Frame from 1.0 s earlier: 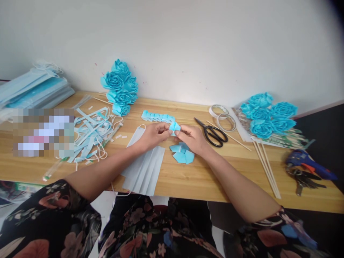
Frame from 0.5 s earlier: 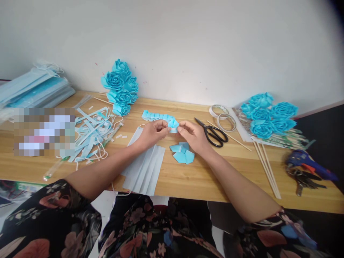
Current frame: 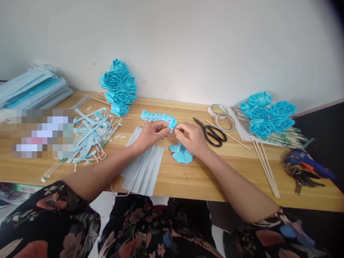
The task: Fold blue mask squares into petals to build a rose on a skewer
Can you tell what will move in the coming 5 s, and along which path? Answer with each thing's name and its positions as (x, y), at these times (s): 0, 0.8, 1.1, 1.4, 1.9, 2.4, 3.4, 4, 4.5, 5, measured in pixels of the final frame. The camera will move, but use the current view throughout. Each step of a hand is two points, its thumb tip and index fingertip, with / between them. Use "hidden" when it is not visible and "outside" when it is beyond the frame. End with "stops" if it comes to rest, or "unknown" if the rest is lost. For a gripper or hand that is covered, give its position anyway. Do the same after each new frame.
folded blue mask petal: (173, 125) (172, 125) (173, 127) (172, 128) (172, 127) (169, 123) (173, 125) (173, 126) (180, 119) (185, 112)
small white tape backing: hidden hidden hidden hidden hidden hidden hidden hidden (166, 127) (115, 65)
left hand: (171, 130)/(168, 134) (171, 130)/(169, 134) (171, 131)/(168, 136) (171, 131)/(168, 135) (170, 131)/(169, 134) (167, 126)/(164, 129) (170, 129)/(167, 131) (168, 130)/(166, 133) (166, 128)/(164, 130) (112, 69)/(108, 75)
right hand: (175, 130)/(176, 136) (175, 132)/(175, 137) (175, 133)/(176, 138) (175, 134)/(175, 138) (175, 133)/(174, 137) (177, 131)/(174, 135) (177, 129)/(177, 134) (176, 129)/(180, 136) (182, 121)/(182, 128) (187, 116)/(184, 120)

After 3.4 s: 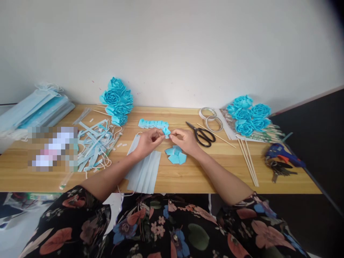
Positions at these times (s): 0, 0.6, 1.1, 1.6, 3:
folded blue mask petal: (167, 133) (167, 133) (173, 126) (177, 120) (180, 119)
small white tape backing: hidden hidden (161, 135) (115, 92) hidden
left hand: (165, 136)/(162, 138) (163, 137)/(162, 139) (161, 135)/(160, 137) (113, 95)/(109, 99) (165, 122)/(163, 122)
right hand: (171, 136)/(171, 140) (170, 136)/(173, 141) (175, 128)/(175, 134) (179, 124)/(177, 126) (182, 122)/(180, 125)

